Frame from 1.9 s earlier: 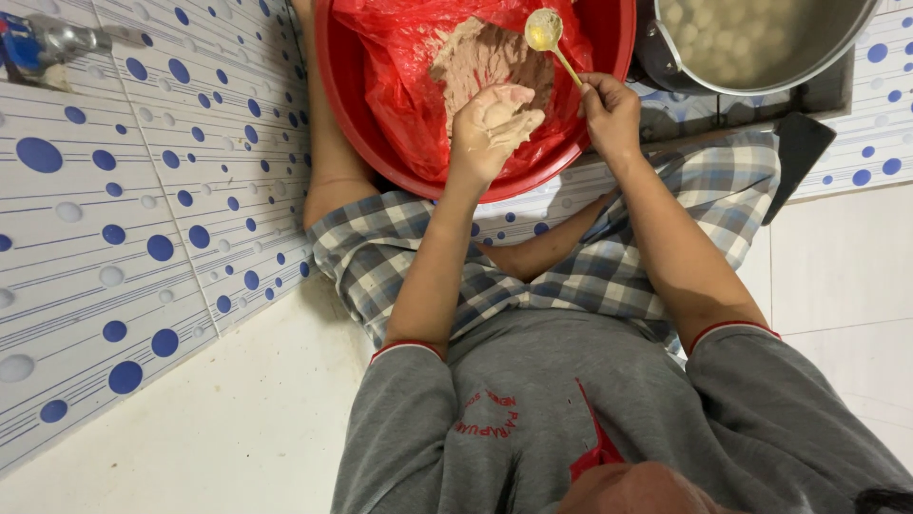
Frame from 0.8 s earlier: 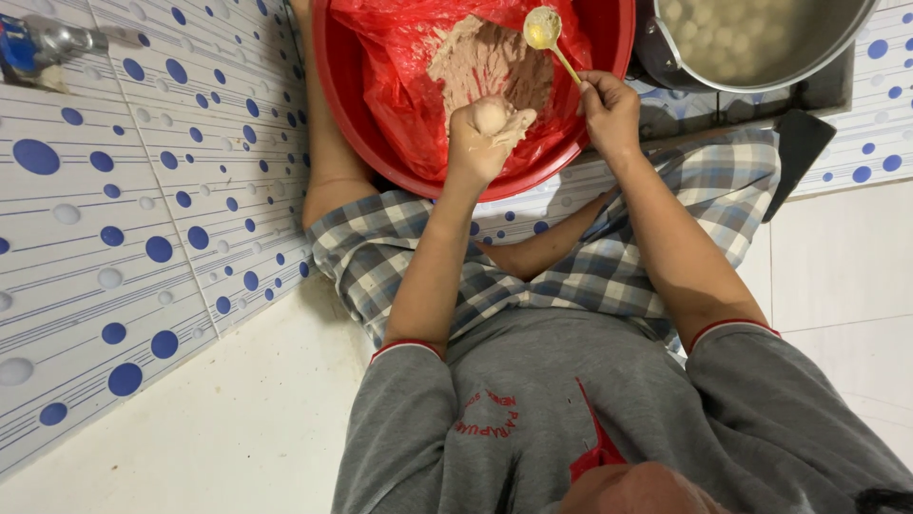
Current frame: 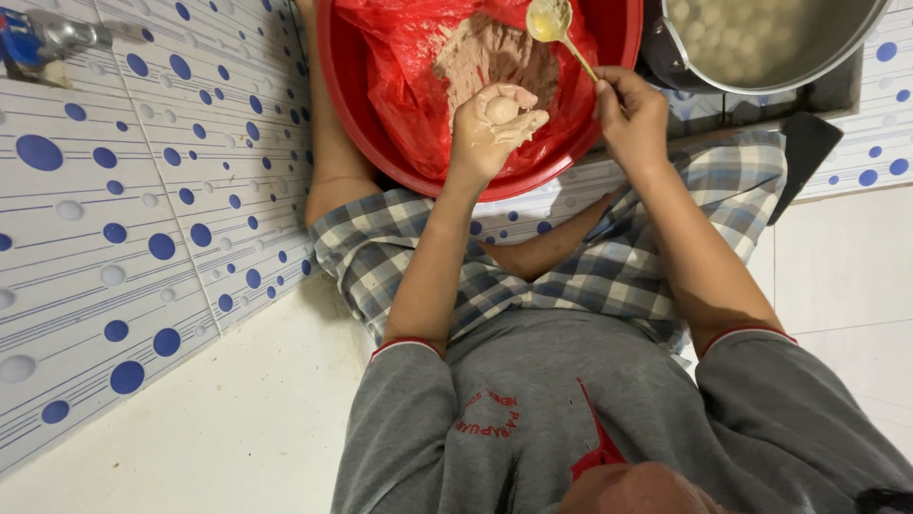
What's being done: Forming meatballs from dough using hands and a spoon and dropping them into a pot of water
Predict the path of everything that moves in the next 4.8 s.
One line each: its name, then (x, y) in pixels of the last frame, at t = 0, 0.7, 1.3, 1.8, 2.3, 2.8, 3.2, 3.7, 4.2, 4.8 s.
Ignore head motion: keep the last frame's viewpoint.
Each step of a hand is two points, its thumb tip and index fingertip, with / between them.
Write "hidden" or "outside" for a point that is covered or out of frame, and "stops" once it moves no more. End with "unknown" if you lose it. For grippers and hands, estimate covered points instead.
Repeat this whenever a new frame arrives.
gold spoon: (564, 39) (525, 91) (530, 119) (711, 39) (789, 23) (624, 50) (635, 48) (618, 40) stops
raw meatball: (501, 110) (494, 98) (508, 109) (698, 19) hidden hidden hidden hidden hidden hidden
left hand: (537, 120)/(524, 100) (537, 109)/(528, 98) (516, 120)/(509, 106) (511, 108)/(504, 100) (499, 112)/(491, 100) (518, 115)/(499, 120) (523, 37)/(528, 62) (488, 70)/(516, 28) (488, 69)/(520, 42) (503, 109)/(506, 84)
right hand: (602, 83)/(590, 74) (582, 144)/(574, 123) (573, 151)/(562, 146) (745, 90)/(729, 113) (802, 48)/(792, 39) (653, 95)/(645, 91) (656, 90)/(649, 85) (645, 81)/(635, 76) stops

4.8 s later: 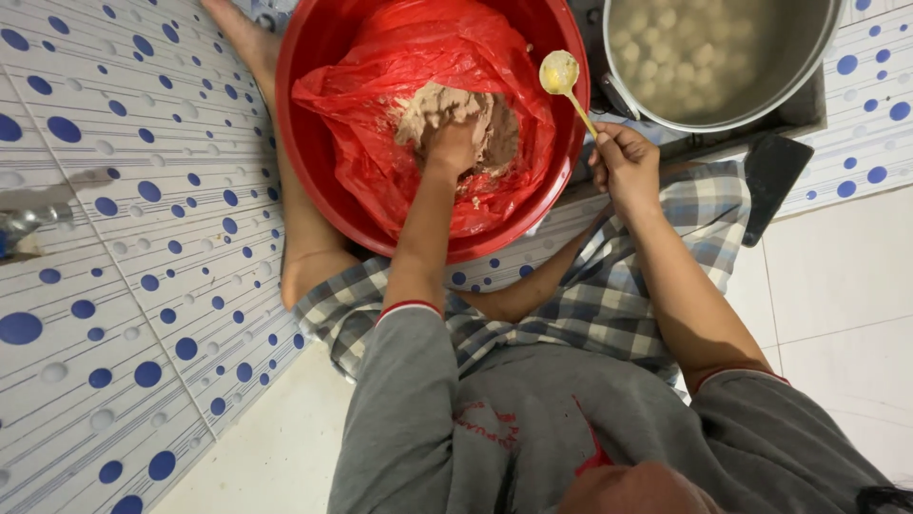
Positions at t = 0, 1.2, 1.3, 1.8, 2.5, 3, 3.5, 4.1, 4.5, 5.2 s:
left hand: (475, 154)/(475, 128) (415, 149)/(411, 141) (427, 149)/(413, 138) (448, 131)/(446, 160) (447, 135)/(444, 151) (478, 139)/(473, 121) (465, 119)/(474, 143) (496, 125)/(487, 126) (507, 137)/(495, 109) (489, 129)/(489, 155)

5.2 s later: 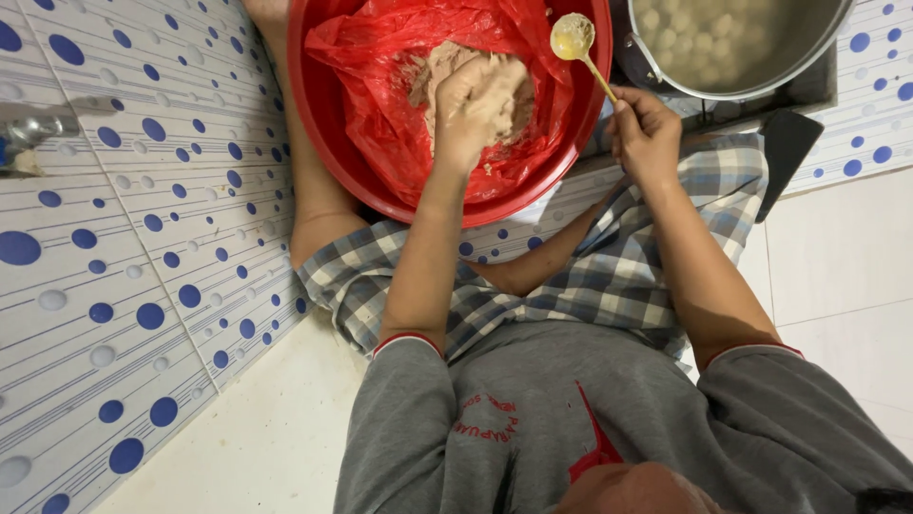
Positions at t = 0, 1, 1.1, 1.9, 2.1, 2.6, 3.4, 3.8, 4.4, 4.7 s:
gold spoon: (586, 59) (517, 84) (518, 95) (630, 59) (735, 23) (748, 22) hidden hidden (628, 42) (532, 150)
raw meatball: hidden (481, 90) (482, 89) (610, 37) (718, 5) hidden hidden hidden hidden hidden
left hand: (513, 69)/(510, 98) (527, 97)/(526, 87) (513, 102)/(514, 102) (505, 101)/(504, 104) (509, 100)/(496, 112) (513, 100)/(484, 110) (521, 100)/(494, 113) (521, 100)/(504, 110) (514, 84)/(482, 64) (521, 102)/(504, 99)
right hand: (618, 100)/(609, 90) (583, 127)/(562, 104) (572, 135)/(553, 111) (678, 115)/(669, 130) (764, 59)/(749, 47) (764, 37)/(750, 25) (768, 24)/(755, 23) (772, 38)/outside (672, 80)/(657, 80) (577, 158)/(561, 164)

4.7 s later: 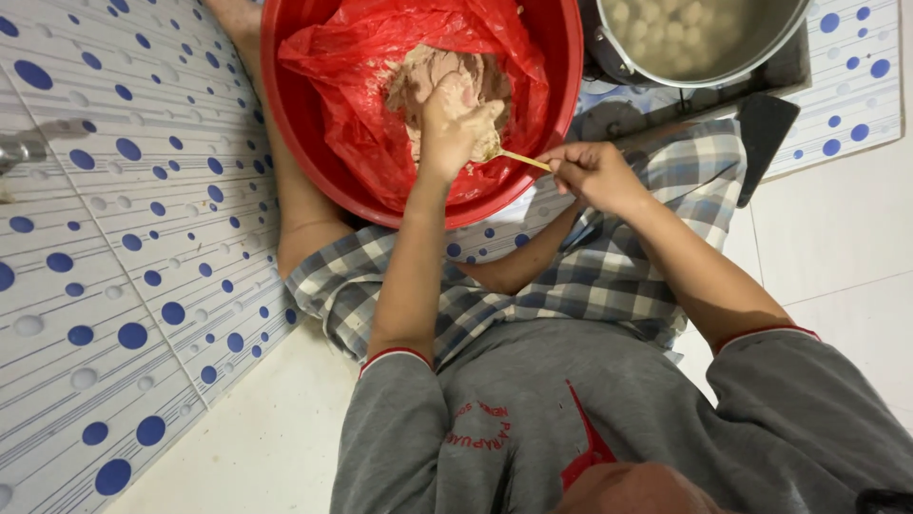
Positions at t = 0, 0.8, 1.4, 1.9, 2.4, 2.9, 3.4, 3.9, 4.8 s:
gold spoon: (508, 154) (505, 117) (533, 73) (544, 51) stops
raw meatball: hidden hidden (427, 117) (436, 114) (445, 111) (459, 112) stops
left hand: (494, 107)/(476, 105) (419, 97)/(425, 95) (459, 115)/(454, 111) (472, 117)/(478, 109) (456, 117)/(432, 129) (488, 119)/(486, 96) (485, 112)/(482, 114) (498, 127)/(484, 101) (494, 117)/(478, 89)
right hand: (552, 160)/(538, 166) (559, 143)/(540, 139) (573, 102)/(561, 97) (578, 83)/(566, 77) stops

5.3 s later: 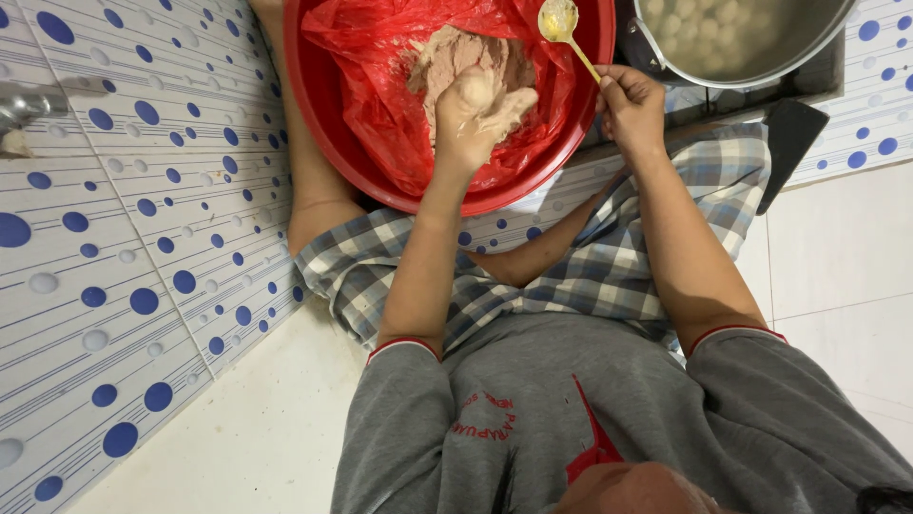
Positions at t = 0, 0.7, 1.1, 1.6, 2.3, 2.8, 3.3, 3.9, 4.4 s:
gold spoon: (571, 40) (571, 38) (571, 39) (569, 37) (520, 78) (517, 107) (537, 119) (559, 97) (577, 79)
raw meatball: (475, 89) (484, 92) (481, 92) (483, 91) (480, 93) (491, 101) (510, 106) hidden hidden
left hand: (523, 103)/(507, 100) (525, 100)/(512, 68) (512, 99)/(507, 99) (513, 92)/(510, 68) (529, 101)/(521, 93) (513, 111)/(511, 103) (519, 114)/(511, 96) (508, 112)/(500, 108) (519, 100)/(502, 89)
right hand: (603, 76)/(591, 71) (604, 74)/(591, 68) (604, 75)/(590, 69) (605, 77)/(593, 69) (592, 126)/(572, 107) (564, 144)/(551, 128) (591, 142)/(577, 142) (739, 9)/(719, 22) (633, 126)/(610, 110)

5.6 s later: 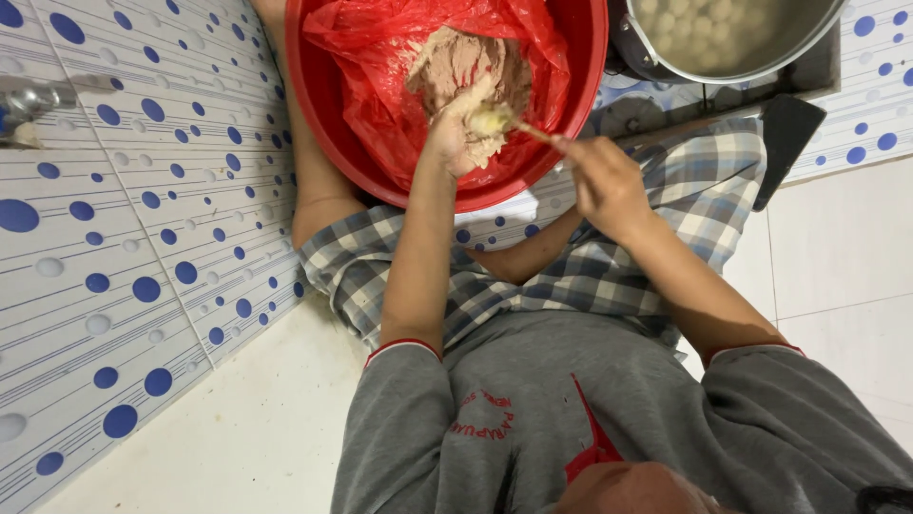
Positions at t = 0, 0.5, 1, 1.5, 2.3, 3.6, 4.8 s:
gold spoon: (516, 124) (516, 129) (502, 133) (507, 105) (509, 124) (552, 68) (550, 72)
left hand: (491, 81)/(505, 103) (468, 61)/(467, 83) (457, 70)/(464, 76) (465, 75)/(475, 70) (464, 89)/(475, 96) (491, 87)/(479, 67) (510, 104)/(494, 86)
right hand: (587, 158)/(558, 140) (555, 158)/(540, 154) (538, 182)/(528, 155) (564, 155)/(551, 132) (570, 153)/(545, 126) (593, 104)/(581, 92) (591, 107)/(578, 97)

